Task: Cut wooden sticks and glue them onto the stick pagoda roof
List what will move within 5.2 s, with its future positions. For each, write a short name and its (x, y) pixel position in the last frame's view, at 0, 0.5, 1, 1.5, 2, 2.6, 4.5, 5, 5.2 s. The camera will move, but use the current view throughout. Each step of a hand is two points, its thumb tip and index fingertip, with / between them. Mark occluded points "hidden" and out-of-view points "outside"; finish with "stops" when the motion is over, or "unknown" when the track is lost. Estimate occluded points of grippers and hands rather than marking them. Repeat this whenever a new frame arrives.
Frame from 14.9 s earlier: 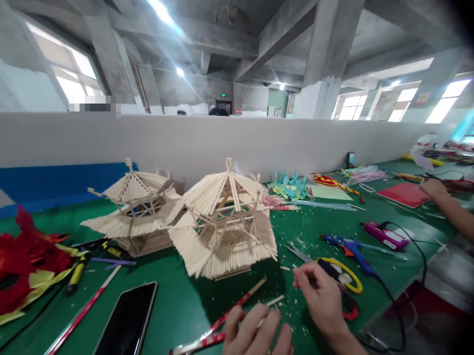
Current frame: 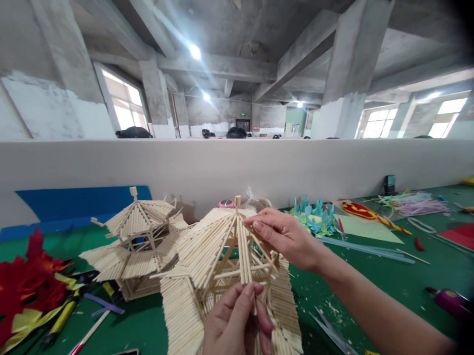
thin wooden stick: (247, 261) (266, 304) outside outside outside outside hidden hidden hidden
scissors with red and yellow handles: (339, 340) (339, 340) outside outside outside outside hidden hidden hidden
right hand: (255, 227)/(242, 232) (330, 231)/(320, 221) outside outside/(393, 352) outside outside unknown

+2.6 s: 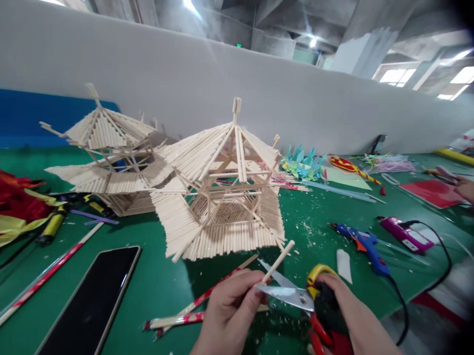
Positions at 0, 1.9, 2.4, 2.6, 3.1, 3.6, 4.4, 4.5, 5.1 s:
thin wooden stick: (276, 265) hidden hidden hidden (287, 267) (281, 270) (276, 265) (277, 266) (292, 283)
scissors with red and yellow handles: (311, 304) hidden hidden hidden (288, 303) (285, 307) (280, 301) (281, 303) (287, 312)

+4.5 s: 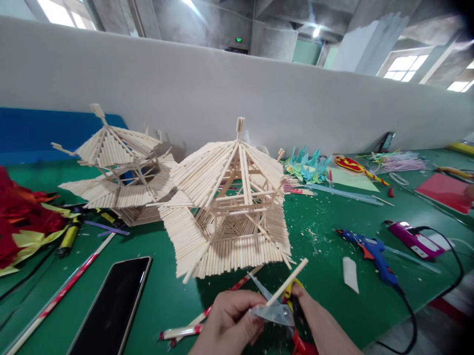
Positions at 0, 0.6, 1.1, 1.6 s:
thin wooden stick: (284, 286) (300, 305) (287, 286) (267, 309)
scissors with red and yellow handles: (288, 316) (295, 326) (336, 258) (339, 267)
left hand: (265, 315)/(272, 330) (274, 324)/(284, 333) (270, 311)/(272, 329) (252, 320)/(261, 311)
right hand: outside/(282, 290) (288, 341)/(285, 299) (332, 263)/(340, 250) (282, 313)/(266, 299)

